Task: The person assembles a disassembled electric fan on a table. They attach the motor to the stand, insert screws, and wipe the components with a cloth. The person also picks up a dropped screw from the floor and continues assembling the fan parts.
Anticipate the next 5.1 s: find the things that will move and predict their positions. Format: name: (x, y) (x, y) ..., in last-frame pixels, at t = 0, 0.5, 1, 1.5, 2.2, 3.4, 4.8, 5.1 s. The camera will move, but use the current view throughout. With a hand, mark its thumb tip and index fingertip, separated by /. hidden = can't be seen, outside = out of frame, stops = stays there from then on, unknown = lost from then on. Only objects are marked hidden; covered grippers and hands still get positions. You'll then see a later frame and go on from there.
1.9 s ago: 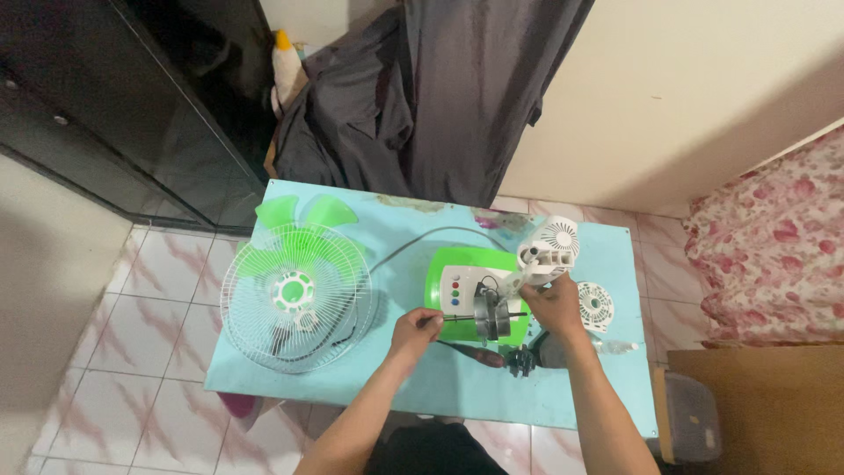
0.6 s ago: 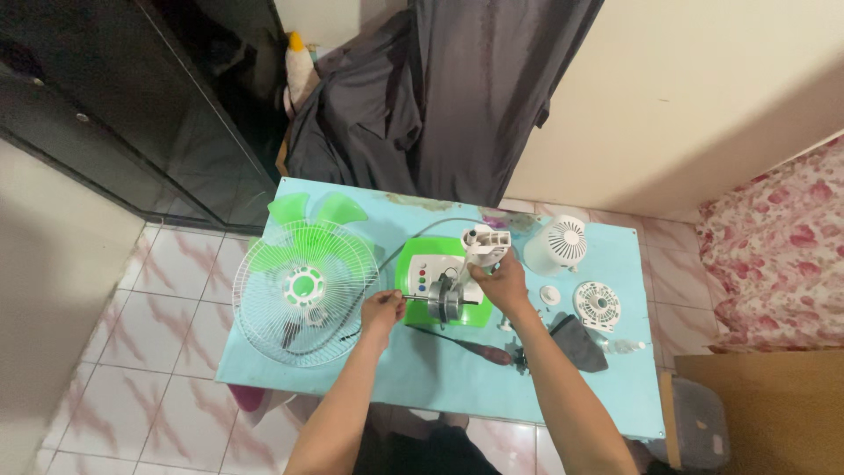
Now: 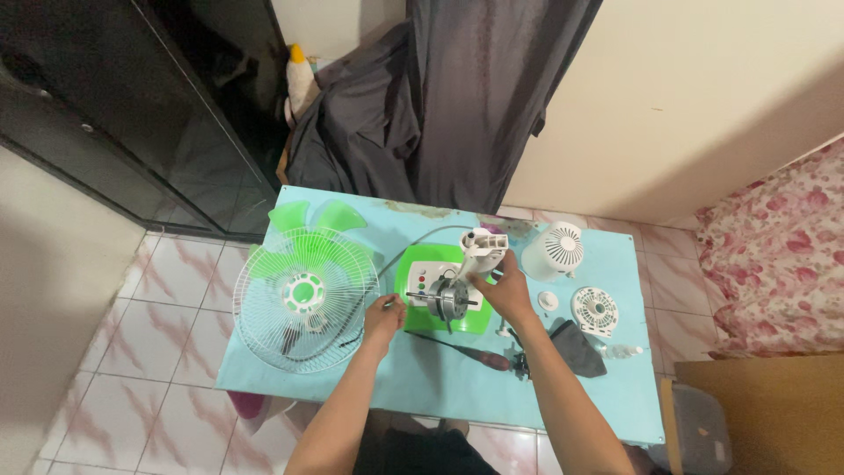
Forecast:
green fan base with white stand: (447, 285) (454, 291) (454, 291) (463, 299) (458, 294) (450, 285) (466, 287) (461, 291)
left hand: (401, 300)/(400, 298) (406, 316)/(403, 318) (462, 285)/(445, 254) (501, 257)/(495, 208) (504, 241)/(499, 230) (415, 293)/(410, 277) (510, 235)/(503, 227) (512, 238)/(504, 233)
right hand: (470, 276)/(491, 251) (490, 326)/(501, 310) (489, 368)/(489, 357) (480, 274)/(511, 237) (468, 252)/(479, 234) (473, 266)/(463, 238) (480, 258)/(479, 242) (471, 259)/(479, 241)

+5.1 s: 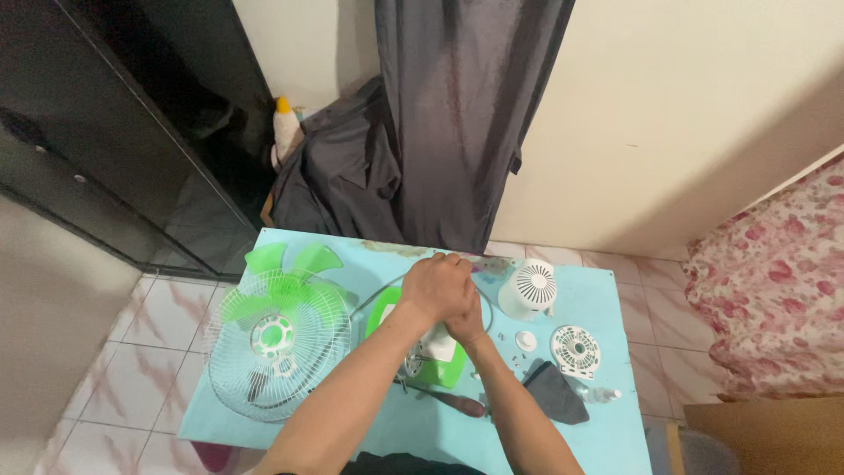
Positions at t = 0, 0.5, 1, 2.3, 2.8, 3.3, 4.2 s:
white plastic neck bracket: hidden hidden hidden (427, 304) (404, 322) (393, 344) (389, 339)
left hand: (468, 284)/(460, 278) (462, 274)/(455, 276) (449, 263)/(437, 275) (408, 261)/(414, 276) (409, 333)/(404, 322) (370, 337)/(367, 327) (369, 434)/(368, 409)
right hand: (439, 304)/(446, 285) (436, 299)/(450, 275) (433, 298)/(443, 282) (440, 311)/(452, 286) (438, 310)/(453, 283) (452, 345)/(475, 318) (437, 416)/(440, 387)

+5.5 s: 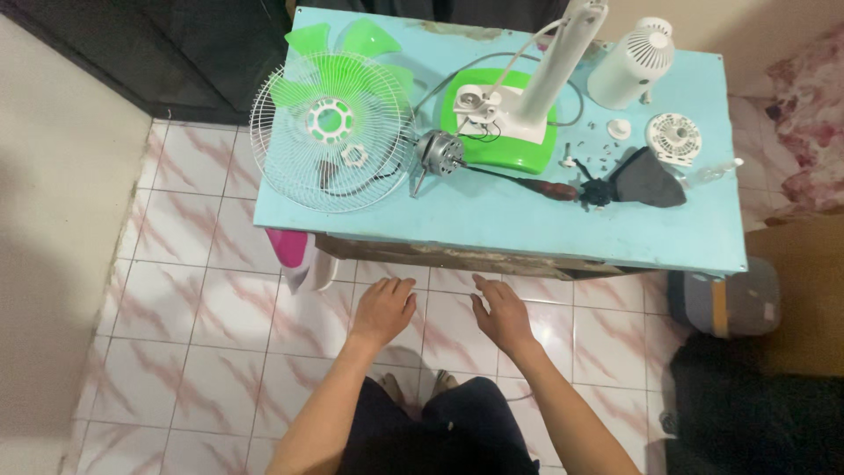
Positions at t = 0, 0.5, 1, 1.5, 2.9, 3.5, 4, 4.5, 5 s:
black round knob: hidden hidden hidden hidden (568, 343) (575, 178) (577, 131) (566, 133) (566, 133)
left hand: (412, 296)/(411, 284) (425, 299)/(422, 295) (424, 280)/(424, 279) (423, 279)/(424, 271) (559, 365)/(546, 346) (523, 176)/(511, 176) (463, 154)/(445, 156) (425, 183)/(419, 170) (419, 185)/(415, 183)
right hand: (474, 297)/(475, 276) (446, 285)/(446, 272) (438, 264)/(440, 251) (433, 273)/(433, 259) (575, 393)/(576, 356) (574, 185)/(588, 161) (581, 131)/(589, 116) (512, 158)/(514, 156) (462, 167)/(469, 171)

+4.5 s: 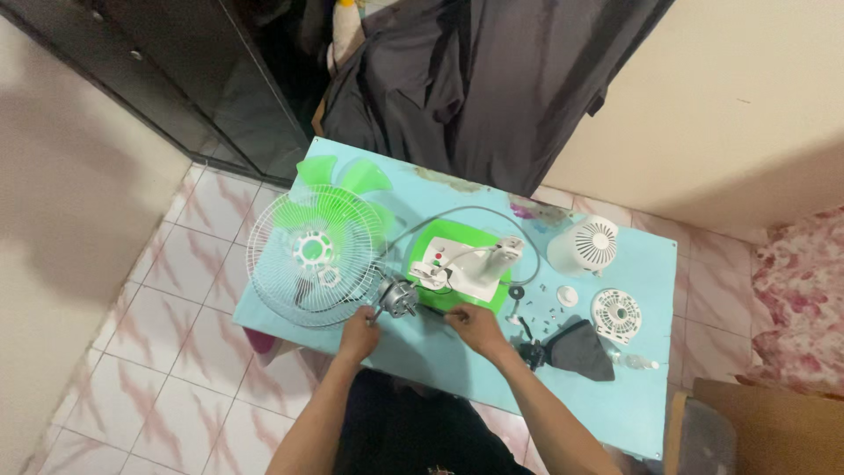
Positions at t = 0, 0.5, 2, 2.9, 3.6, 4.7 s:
metal fan motor: (398, 297) (396, 302) (421, 239) (428, 244) stops
left hand: (376, 320)/(374, 307) (368, 323)/(366, 320) (389, 262)/(387, 259) (350, 278)/(345, 252) (339, 305)/(332, 307) (563, 401)/(566, 353)
right hand: (449, 319)/(453, 314) (405, 317)/(412, 320) (433, 282)/(438, 283) (394, 287)/(403, 273) (491, 345)/(492, 345) (630, 420)/(664, 400)

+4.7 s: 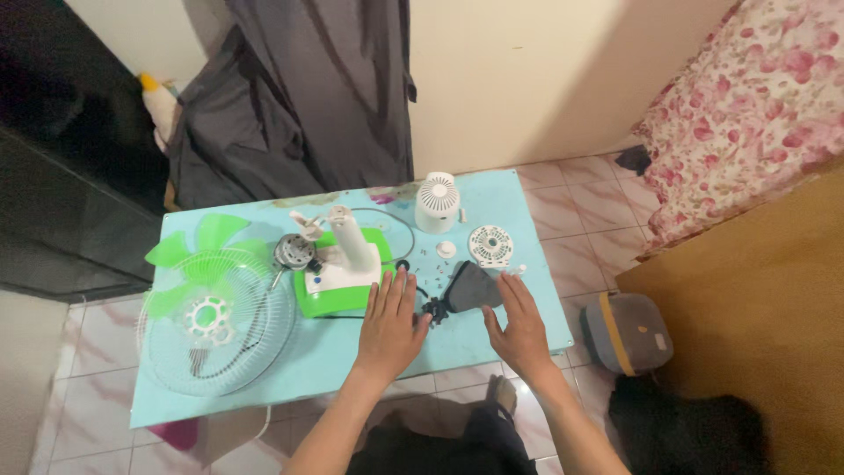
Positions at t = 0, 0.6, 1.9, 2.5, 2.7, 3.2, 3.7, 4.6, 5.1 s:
left hand: (427, 319)/(410, 277) (583, 218)/(559, 184) (549, 84)/(525, 66) (513, 83)/(489, 81) (504, 93)/(480, 92) (461, 128)/(440, 130) (378, 160)/(359, 167) (327, 184)/(311, 189) (313, 192)/(299, 197)
right hand: (486, 309)/(500, 280) (617, 215)/(624, 181) (553, 52)/(542, 29) (503, 62)/(482, 51) (490, 62)/(469, 54) (444, 75)/(423, 70) (340, 137)/(328, 140) (330, 201)/(322, 205) (306, 246)/(307, 248)

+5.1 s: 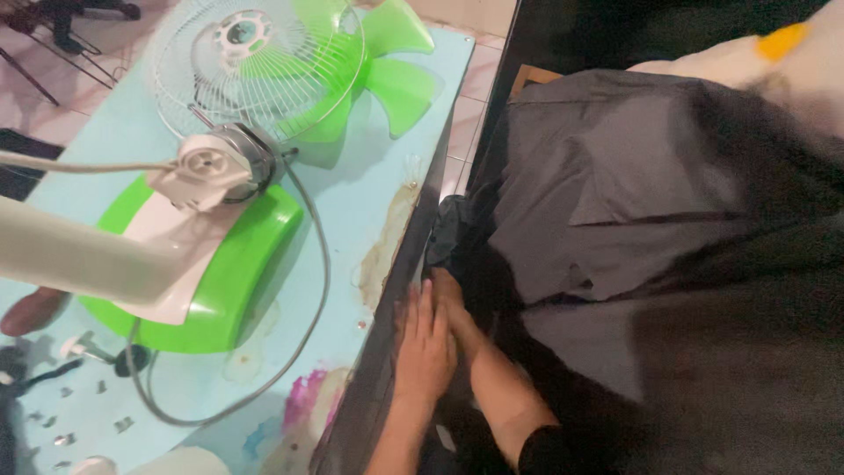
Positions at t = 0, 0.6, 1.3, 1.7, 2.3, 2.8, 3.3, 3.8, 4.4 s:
small metal screw: hidden hidden hidden hidden (426, 215) outside hidden hidden hidden
left hand: (446, 330)/(439, 297) (409, 333)/(408, 316) (414, 342)/(404, 322) (417, 338)/(408, 314) (418, 313)/(412, 291) outside unknown
right hand: (427, 277)/(428, 277) (427, 253)/(432, 246) (443, 257)/(442, 254) (438, 272)/(444, 270) (434, 217)/(432, 214) outside unknown

